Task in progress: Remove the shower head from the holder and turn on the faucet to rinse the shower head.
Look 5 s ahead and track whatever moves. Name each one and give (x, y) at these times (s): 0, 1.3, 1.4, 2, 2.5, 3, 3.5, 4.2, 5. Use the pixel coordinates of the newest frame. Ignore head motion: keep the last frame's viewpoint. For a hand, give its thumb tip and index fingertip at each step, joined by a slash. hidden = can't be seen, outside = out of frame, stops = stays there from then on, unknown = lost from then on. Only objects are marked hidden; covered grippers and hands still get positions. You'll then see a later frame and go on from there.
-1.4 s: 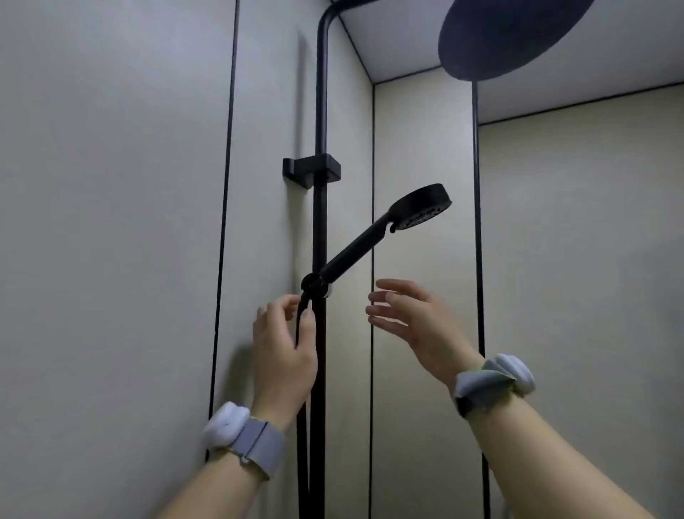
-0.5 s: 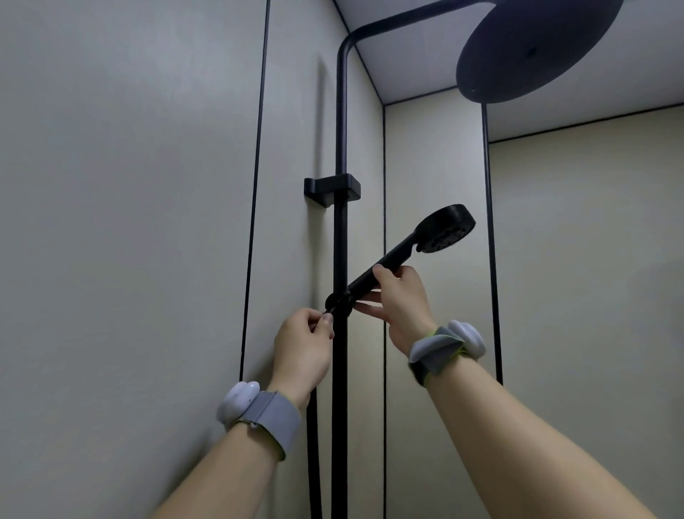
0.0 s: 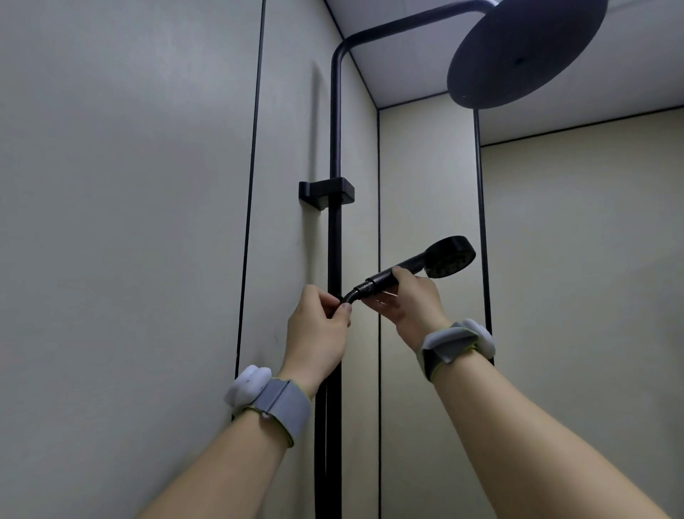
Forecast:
black handheld shower head: (419, 264) outside outside outside outside outside outside outside outside
black flexible shower hose: (321, 439) outside outside outside outside outside outside outside outside
left hand: (344, 303)/(338, 306) outside outside outside outside outside outside outside outside
right hand: (392, 273)/(383, 277) outside outside outside outside outside outside outside outside

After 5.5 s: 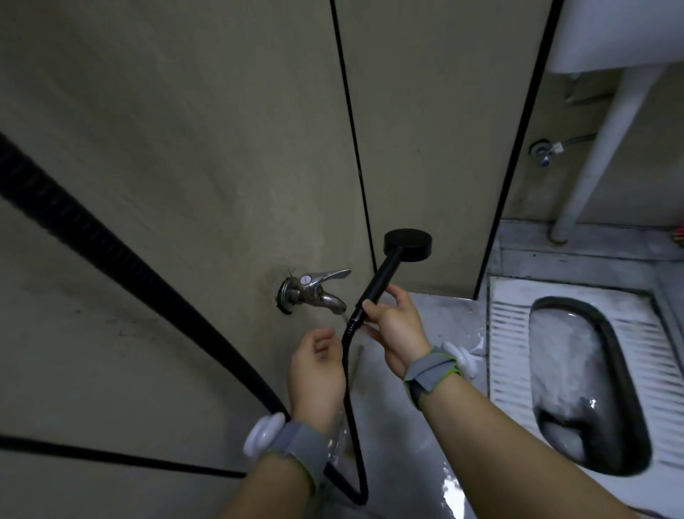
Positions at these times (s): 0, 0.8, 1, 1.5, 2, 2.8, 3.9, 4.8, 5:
black handheld shower head: (391, 264) (373, 288) (371, 282) (361, 283) (365, 298) (354, 319) (347, 335) (358, 294) (360, 285)
black flexible shower hose: (219, 348) (223, 345) (219, 328) (214, 336) (200, 349) (168, 364) (161, 382) (202, 343) (209, 332)
left hand: (335, 341)/(336, 332) (339, 336)/(348, 337) (340, 323)/(348, 327) (332, 331)/(340, 324) (335, 357)/(344, 351) (323, 397)/(330, 387) (313, 428)/(319, 418) (329, 361)/(335, 353) (332, 349)/(337, 341)
right hand: (365, 305)/(376, 284) (354, 312)/(363, 303) (352, 307)/(362, 297) (352, 314)/(348, 306) (355, 335)/(354, 319) (346, 365)/(345, 342) (337, 394)/(335, 369) (350, 338)/(348, 318) (352, 326)/(351, 307)

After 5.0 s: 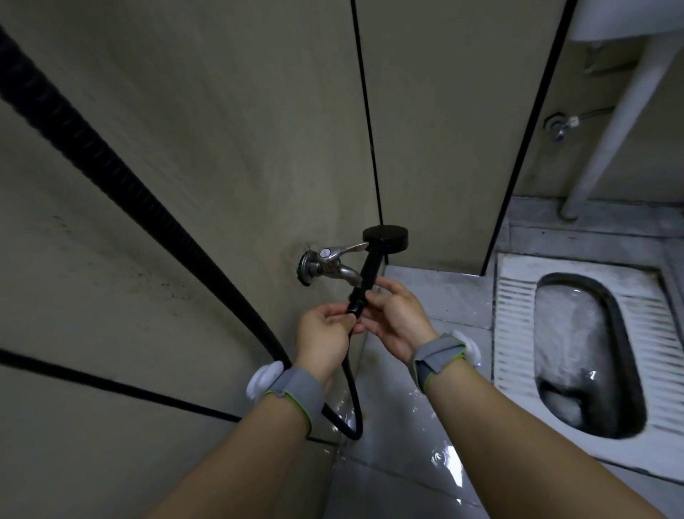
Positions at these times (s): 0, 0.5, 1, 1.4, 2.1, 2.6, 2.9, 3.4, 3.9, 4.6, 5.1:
black handheld shower head: (374, 259) (381, 247) (380, 265) (380, 271) (376, 265) (369, 277) (369, 282) (363, 301) (357, 321) (356, 304) (370, 274)
black flexible shower hose: (235, 302) (256, 283) (245, 284) (240, 293) (236, 285) (224, 309) (217, 312) (204, 330) (200, 345) (205, 328) (227, 315)
left hand: (348, 318)/(354, 311) (359, 297)/(362, 290) (355, 298)/(359, 289) (357, 304)/(358, 290) (356, 300)/(355, 290) (356, 332)/(351, 318) (357, 343)/(351, 328) (351, 375)/(345, 358) (346, 397)/(337, 380) (345, 369)/(339, 354) (356, 334)/(350, 320)
right hand: (367, 298)/(365, 281) (375, 279)/(374, 267) (368, 285)/(362, 282) (363, 290)/(357, 289) (365, 287)/(360, 287) (364, 310)/(361, 304) (363, 321)/(359, 313) (359, 346)/(354, 334) (352, 363)/(349, 345) (351, 339)/(351, 326) (362, 311)/(359, 301)

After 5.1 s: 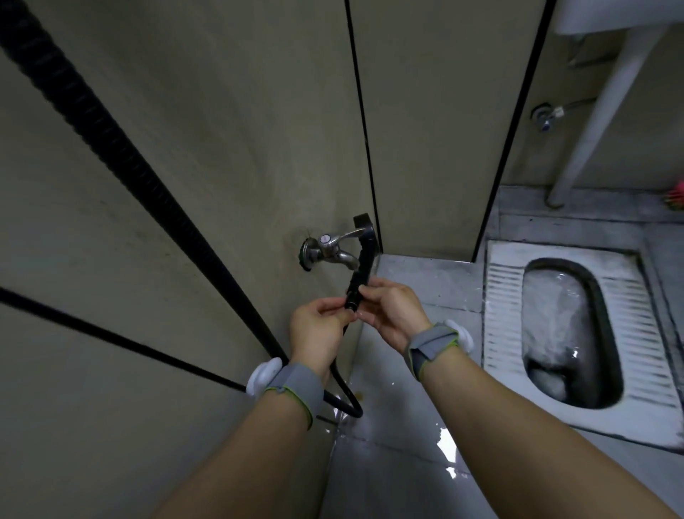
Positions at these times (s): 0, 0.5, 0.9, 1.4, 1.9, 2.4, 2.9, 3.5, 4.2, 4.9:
black handheld shower head: (367, 258) (373, 245) (376, 239) (375, 247) (377, 247) (368, 246) (372, 252) (366, 261) (363, 281) (356, 283)
black flexible shower hose: (235, 297) (242, 283) (244, 279) (247, 268) (244, 273) (242, 277) (234, 283) (216, 298) (207, 308) (205, 307)
left hand: (355, 313)/(349, 301) (357, 292)/(355, 279) (354, 284)/(359, 280) (358, 282)/(359, 278) (359, 282)/(358, 277) (359, 288)/(359, 280) (352, 296)/(355, 287) (344, 314)/(344, 309) (339, 348)/(338, 340) (331, 344)/(330, 337)
right hand: (360, 293)/(357, 284) (365, 274)/(365, 267) (369, 272)/(366, 263) (370, 267)/(363, 272) (363, 269)/(358, 272) (368, 272)/(359, 272) (364, 282)/(357, 281) (356, 302)/(354, 295) (353, 329)/(348, 317) (345, 327)/(345, 315)

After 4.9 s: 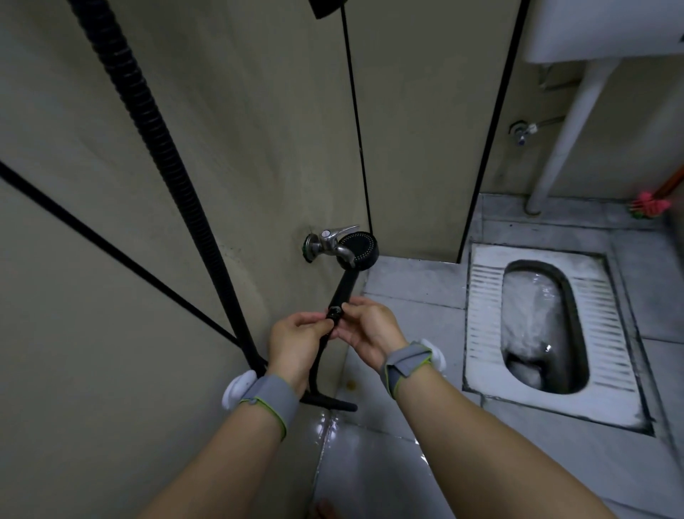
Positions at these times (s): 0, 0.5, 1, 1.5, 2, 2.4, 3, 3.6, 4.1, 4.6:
black handheld shower head: (352, 272) (365, 272) (355, 274) (360, 252) (367, 241) (370, 235) (373, 242) (372, 245) (367, 250) (365, 246)
black flexible shower hose: (224, 289) (236, 288) (222, 293) (234, 277) (247, 272) (247, 268) (258, 267) (252, 263) (243, 269) (239, 272)
left hand: (331, 323)/(330, 316) (343, 325)/(341, 319) (330, 326)/(329, 319) (341, 298)/(339, 293) (346, 282)/(346, 277) (347, 273)/(347, 270) (355, 274)/(355, 273) (352, 267)/(353, 264) (354, 275)/(350, 268) (354, 288)/(349, 277)
right hand: (342, 311)/(342, 301) (355, 313)/(350, 304) (343, 315)/(340, 305) (351, 289)/(347, 281) (357, 273)/(352, 265) (358, 265)/(357, 258) (367, 268)/(358, 266) (357, 258)/(352, 262) (358, 269)/(353, 266) (358, 275)/(351, 272)

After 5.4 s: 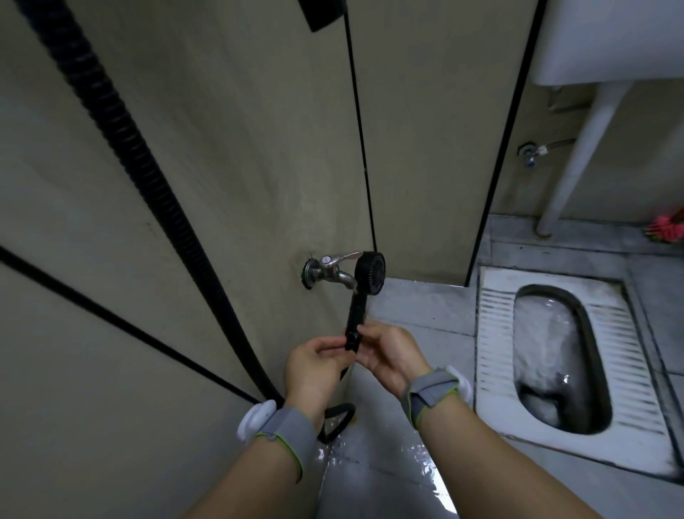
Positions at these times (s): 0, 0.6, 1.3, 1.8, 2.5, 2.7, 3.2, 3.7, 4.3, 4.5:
black handheld shower head: (363, 292) (362, 309) (365, 286) (370, 269) (371, 262) (370, 270) (372, 272) (365, 268) (362, 286) (356, 295)
black flexible shower hose: (221, 308) (220, 315) (231, 310) (238, 297) (234, 293) (231, 292) (234, 297) (240, 290) (222, 298) (225, 297)
left hand: (352, 355)/(346, 341) (348, 382)/(344, 366) (354, 339)/(349, 328) (358, 317)/(354, 305) (353, 312)/(351, 302) (357, 317)/(347, 312) (353, 309)/(353, 310) (351, 314)/(349, 310) (342, 340)/(348, 337) (350, 345)/(348, 337)
right hand: (356, 333)/(351, 326) (354, 355)/(346, 346) (359, 321)/(354, 315) (362, 300)/(358, 295) (358, 294)/(359, 290) (357, 302)/(358, 300) (367, 299)/(361, 294) (355, 294)/(362, 289) (356, 313)/(354, 299) (355, 326)/(354, 311)

